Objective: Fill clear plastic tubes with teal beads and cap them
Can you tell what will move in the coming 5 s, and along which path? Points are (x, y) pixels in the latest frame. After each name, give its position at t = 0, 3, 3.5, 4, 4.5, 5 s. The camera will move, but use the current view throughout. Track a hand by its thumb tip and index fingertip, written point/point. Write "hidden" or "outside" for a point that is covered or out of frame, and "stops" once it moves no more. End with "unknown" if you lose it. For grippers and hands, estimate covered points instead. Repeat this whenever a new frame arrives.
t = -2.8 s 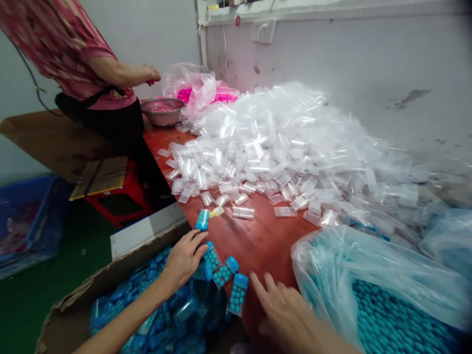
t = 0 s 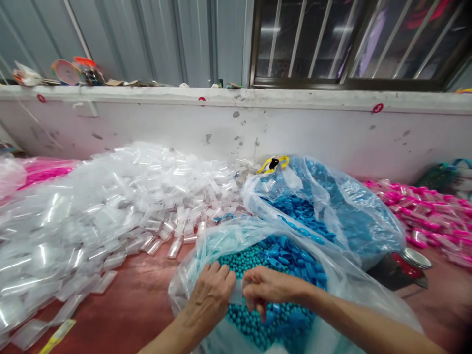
handful of clear plastic tubes: hidden (181, 230) (175, 233) (177, 239) (170, 247) (170, 251)
left hand: (222, 286)/(226, 289) (184, 240)/(187, 233) (177, 247)/(180, 238) (170, 248)/(172, 244) (172, 255)/(175, 246) (165, 247)/(168, 244)
right hand: (252, 299)/(252, 305) (225, 247)/(226, 255) (186, 233)/(183, 221) unknown

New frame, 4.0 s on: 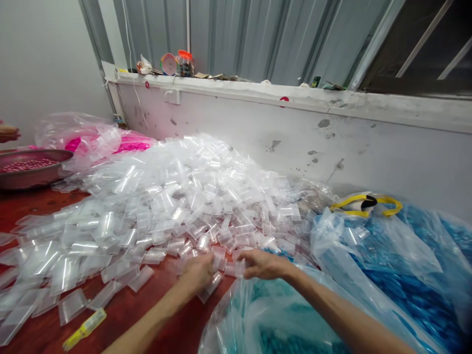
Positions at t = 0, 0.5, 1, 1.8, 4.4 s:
handful of clear plastic tubes: (223, 264) (213, 269) (215, 279) (209, 279) (263, 244)
left hand: (213, 271)/(215, 265) (213, 280)/(216, 267) (208, 268)/(211, 262) (185, 276)/(185, 274) (263, 236)/(250, 229)

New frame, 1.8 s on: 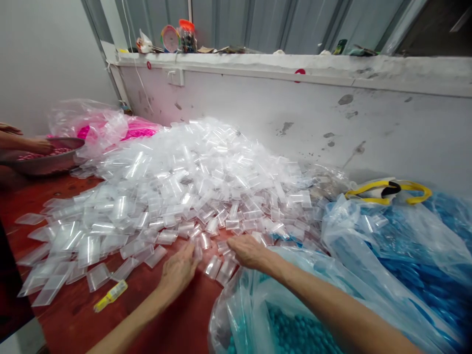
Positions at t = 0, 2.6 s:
handful of clear plastic tubes: (218, 260) (273, 228)
left hand: (196, 256)/(195, 254) (273, 221)/(259, 214)
right hand: (235, 254)/(231, 254) (282, 217)/(273, 211)

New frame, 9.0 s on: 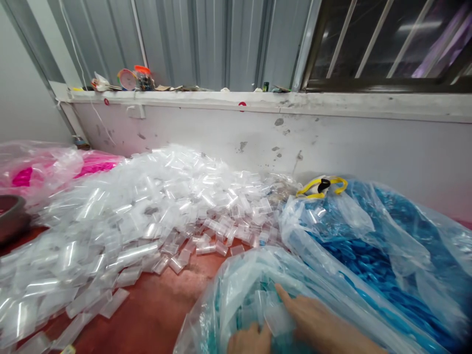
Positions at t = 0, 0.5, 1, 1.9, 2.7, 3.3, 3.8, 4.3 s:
clear plastic bag of teal beads: (269, 310) (276, 319) outside outside outside outside (277, 323) (277, 323)
handful of clear plastic tubes: (268, 310) (267, 311) (267, 311) (280, 310) (281, 315) (279, 319) (276, 323) (273, 310)
right hand: (301, 337)/(274, 294) (303, 333)/(312, 345) unknown

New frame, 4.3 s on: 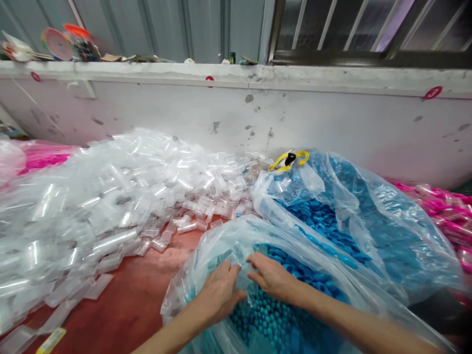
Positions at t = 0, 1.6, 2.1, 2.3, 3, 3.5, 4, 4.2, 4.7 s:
handful of clear plastic tubes: hidden hidden (202, 206) (207, 195) (244, 259) (250, 274) (251, 278) (255, 263) (251, 298)

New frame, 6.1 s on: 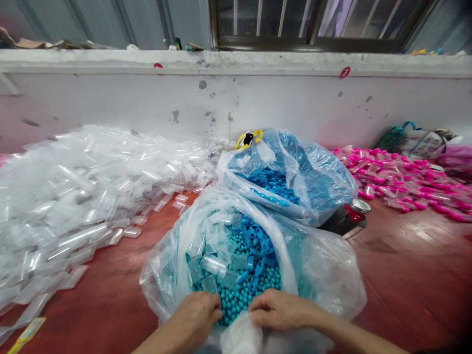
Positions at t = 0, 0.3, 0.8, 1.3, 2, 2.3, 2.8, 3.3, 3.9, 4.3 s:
clear plastic tube: hidden hidden (241, 270) (248, 254) (234, 254) (238, 249) (236, 255) (248, 253) (236, 253) (241, 255)
right hand: (256, 322)/(257, 332) (247, 267)/(245, 261) (249, 270)/(244, 268) (258, 262)/(250, 249) (259, 262)/(251, 260) (246, 250)/(240, 242) (251, 246)/(251, 245) (260, 264)/(257, 252) (263, 252)/(261, 249) (264, 272)/(257, 266)

